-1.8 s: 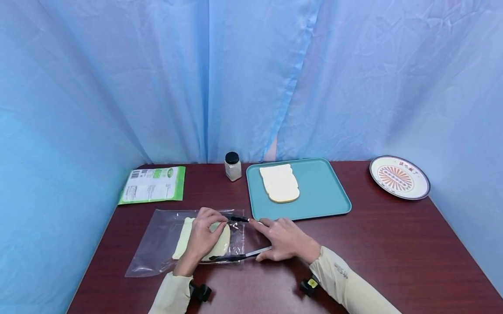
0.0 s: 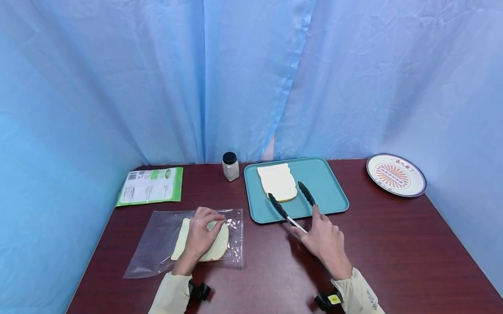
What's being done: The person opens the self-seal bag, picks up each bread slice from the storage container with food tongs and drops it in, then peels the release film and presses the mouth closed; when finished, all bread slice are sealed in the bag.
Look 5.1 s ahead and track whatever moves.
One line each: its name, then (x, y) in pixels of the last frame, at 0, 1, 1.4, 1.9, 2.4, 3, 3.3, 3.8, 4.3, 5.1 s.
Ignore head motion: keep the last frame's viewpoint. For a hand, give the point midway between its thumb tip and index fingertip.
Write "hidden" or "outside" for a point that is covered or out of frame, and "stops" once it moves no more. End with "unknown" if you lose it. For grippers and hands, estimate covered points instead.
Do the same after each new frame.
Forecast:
black-tipped metal tongs: (303, 217) (295, 217) (294, 217) (297, 217) (301, 216) (306, 217) (314, 216) (323, 226) (321, 240) (312, 251)
white bread slice: (277, 182) (277, 182) (277, 182) (277, 181) (278, 178) (281, 178) (284, 177) (284, 186) (275, 206) (258, 229)
right hand: (308, 215) (298, 214) (297, 214) (299, 214) (303, 214) (309, 216) (315, 216) (326, 227) (324, 241) (316, 253)

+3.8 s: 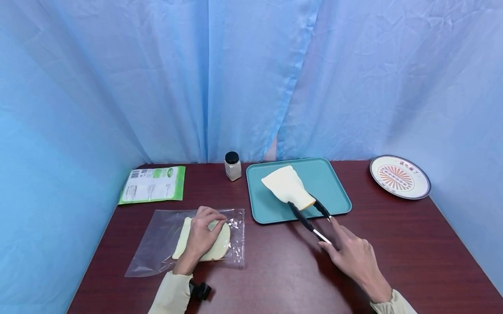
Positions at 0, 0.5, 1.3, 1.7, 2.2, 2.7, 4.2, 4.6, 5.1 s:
black-tipped metal tongs: (325, 228) (323, 241) (314, 252) (309, 254) (302, 255) (293, 252) (265, 244) (260, 244) (257, 244)
white bread slice: (287, 187) (277, 206) (260, 230) (256, 235) (248, 239) (238, 240) (216, 236) (211, 236) (208, 235)
right hand: (328, 228) (327, 243) (318, 255) (313, 257) (306, 257) (297, 255) (269, 243) (264, 243) (261, 244)

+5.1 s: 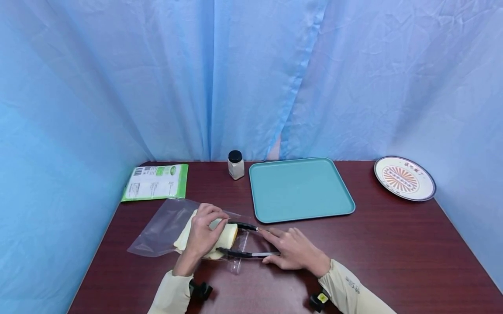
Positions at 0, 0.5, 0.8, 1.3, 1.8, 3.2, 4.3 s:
black-tipped metal tongs: (259, 243) (256, 243) (254, 241) (252, 244) (250, 248) (253, 230) (282, 229)
right hand: (264, 244) (261, 242) (259, 241) (256, 244) (254, 247) (257, 230) (283, 229)

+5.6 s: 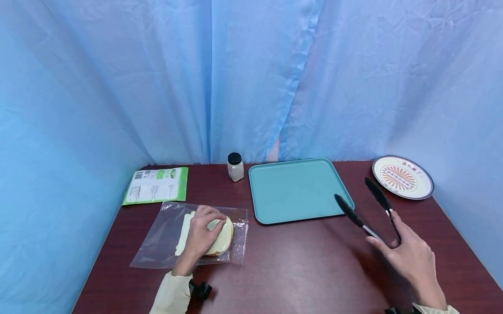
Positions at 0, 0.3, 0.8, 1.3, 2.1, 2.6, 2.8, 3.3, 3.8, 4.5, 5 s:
black-tipped metal tongs: (382, 225) (395, 226) (408, 234) (400, 232) (390, 229) (389, 235) stops
left hand: (231, 218) (231, 218) (231, 218) (231, 218) (232, 218) (233, 220) (233, 222) (231, 219) (230, 194) (245, 206) (245, 207)
right hand: (381, 222) (396, 222) (409, 229) (399, 231) (387, 229) (384, 212) (365, 211) (310, 216) (268, 208) (252, 209) (251, 207)

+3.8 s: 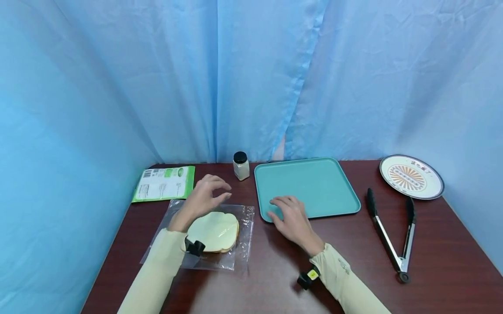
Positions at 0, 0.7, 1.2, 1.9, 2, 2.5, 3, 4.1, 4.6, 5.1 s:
left hand: (236, 193) (251, 205) (251, 206) (248, 203) stops
right hand: (273, 207) (257, 207) stops

